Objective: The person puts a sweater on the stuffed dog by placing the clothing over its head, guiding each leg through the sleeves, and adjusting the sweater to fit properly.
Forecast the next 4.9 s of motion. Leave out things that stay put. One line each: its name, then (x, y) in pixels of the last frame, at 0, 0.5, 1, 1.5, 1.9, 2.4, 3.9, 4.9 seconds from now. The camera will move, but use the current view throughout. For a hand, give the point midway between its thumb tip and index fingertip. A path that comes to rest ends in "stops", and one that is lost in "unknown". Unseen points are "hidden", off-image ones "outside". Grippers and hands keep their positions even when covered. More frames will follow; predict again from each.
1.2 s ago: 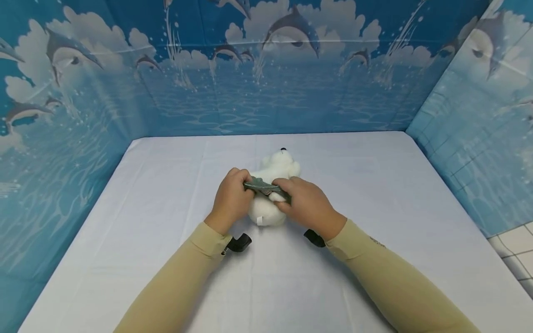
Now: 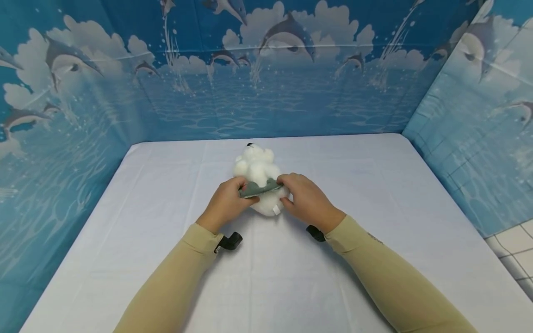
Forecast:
green dog sweater: (260, 189) (268, 189) (268, 191) (270, 202) (256, 179) (267, 195) (272, 187) (273, 189)
left hand: (260, 197) (270, 197) (273, 193) (273, 201) (262, 180) (259, 183) (275, 182) (264, 168)
right hand: (288, 194) (288, 198) (287, 198) (288, 203) (284, 189) (290, 190) (291, 177) (299, 165)

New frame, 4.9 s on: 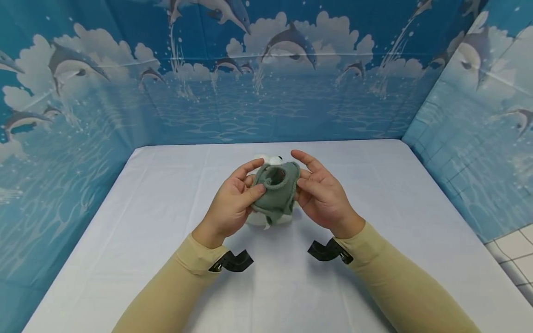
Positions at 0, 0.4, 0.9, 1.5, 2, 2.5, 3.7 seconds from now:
green dog sweater: (276, 192) (272, 188) (271, 190) (280, 186) (281, 201) (301, 224) (291, 218)
left hand: (267, 171) (269, 171) (270, 172) (274, 185) (275, 184) (292, 194) (268, 195)
right hand: (302, 168) (294, 177) (290, 180) (301, 183) (307, 181) (304, 200) (323, 210)

